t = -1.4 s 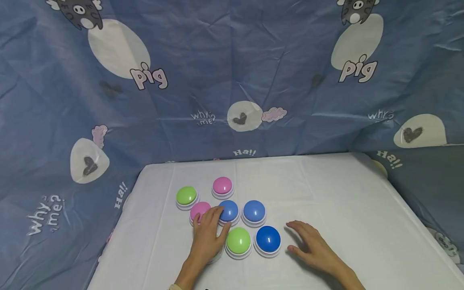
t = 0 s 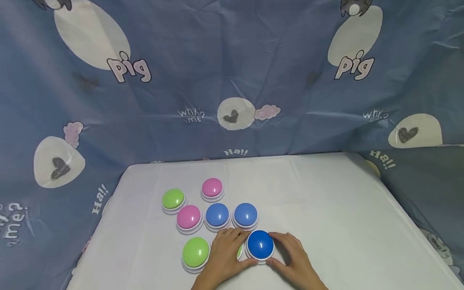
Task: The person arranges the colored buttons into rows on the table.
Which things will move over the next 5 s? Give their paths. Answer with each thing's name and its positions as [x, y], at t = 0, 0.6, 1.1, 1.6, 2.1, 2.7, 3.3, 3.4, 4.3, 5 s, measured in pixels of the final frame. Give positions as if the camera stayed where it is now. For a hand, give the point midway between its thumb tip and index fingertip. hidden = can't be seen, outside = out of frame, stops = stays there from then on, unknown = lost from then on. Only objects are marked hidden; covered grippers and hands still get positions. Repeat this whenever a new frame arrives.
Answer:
dark blue button: [260, 246] [260, 245] [261, 239] [256, 211] [249, 189] [243, 177] [237, 171] stops
left hand: [249, 246] [249, 245] [252, 239] [246, 213] [239, 190] [234, 178] [229, 172] stops
right hand: [262, 246] [263, 246] [265, 240] [260, 214] [253, 190] [246, 177] [240, 171] stops

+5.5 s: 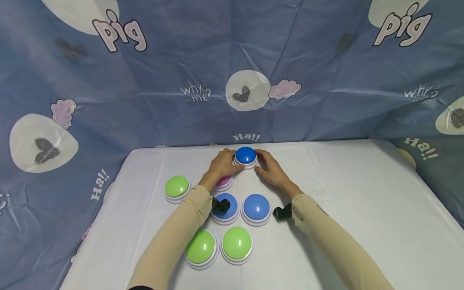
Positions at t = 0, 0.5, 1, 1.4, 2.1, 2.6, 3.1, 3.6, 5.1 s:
green button: [237, 244] [237, 244] [237, 244] [237, 244] [237, 244] [237, 244] [237, 245] [237, 246] [244, 229]
left hand: [235, 159] [234, 161] [245, 178] [239, 202] [236, 234] [233, 245] [231, 246] [233, 246] [240, 230]
right hand: [250, 158] [255, 164] [260, 175] [265, 189] [263, 227] [251, 242] [248, 246] [241, 247] [249, 234]

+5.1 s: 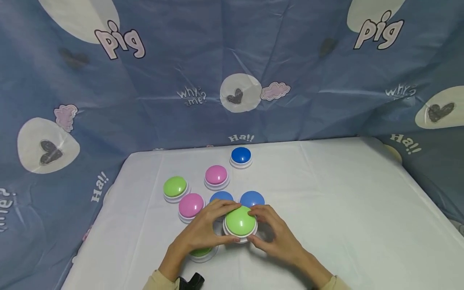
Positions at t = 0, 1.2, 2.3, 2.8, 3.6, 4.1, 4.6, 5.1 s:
green button: [240, 223] [255, 181] [263, 166] [264, 163] [267, 159] stops
left hand: [236, 223] [247, 181] [253, 167] [254, 163] [257, 159] [258, 159] [259, 162] [257, 165]
right hand: [244, 227] [258, 183] [265, 169] [267, 166] [268, 161] stops

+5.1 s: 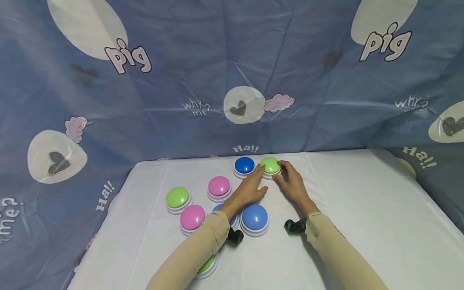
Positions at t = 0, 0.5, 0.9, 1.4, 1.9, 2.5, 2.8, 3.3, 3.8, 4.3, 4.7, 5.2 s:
green button: [207, 262] [207, 262] [207, 262] [207, 262] [207, 262] [207, 262] [207, 262] [202, 255] [202, 255] [199, 257] [199, 256] [212, 222]
left hand: [261, 176] [240, 178] [207, 198] [198, 216] [197, 223] [199, 234] [199, 234] [206, 240] [206, 246] [185, 252] [192, 255] [204, 224]
right hand: [271, 169] [271, 168] [275, 172] [278, 185] [273, 212] [231, 249] [225, 256] [214, 255] [203, 257] [203, 258] [203, 255] [218, 225]

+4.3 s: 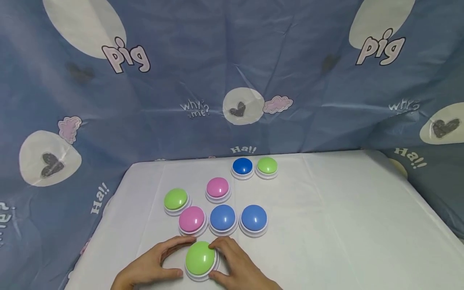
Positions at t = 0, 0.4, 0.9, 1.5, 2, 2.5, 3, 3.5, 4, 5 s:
green button: [201, 259] [202, 258] [216, 224] [242, 190] [261, 172] [276, 162] [288, 162] [294, 166] [295, 169] [293, 171]
left hand: [186, 255] [193, 257] [205, 226] [230, 191] [247, 175] [265, 167] [277, 167] [283, 172] [285, 176] [284, 178]
right hand: [204, 260] [204, 257] [219, 227] [247, 192] [264, 175] [279, 166] [291, 164] [297, 168] [297, 172] [297, 175]

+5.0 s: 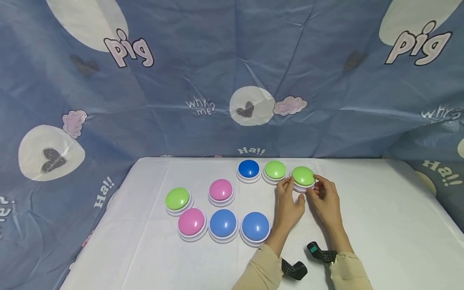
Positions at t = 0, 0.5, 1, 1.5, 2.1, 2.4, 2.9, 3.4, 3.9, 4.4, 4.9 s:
left hand: [292, 185] [292, 186] [293, 186] [295, 187] [294, 187] [295, 190] [296, 197] [275, 209] [257, 216] [246, 228] [247, 231]
right hand: [307, 182] [308, 182] [309, 182] [305, 182] [304, 181] [306, 185] [301, 197] [282, 209] [264, 220] [255, 229] [254, 230]

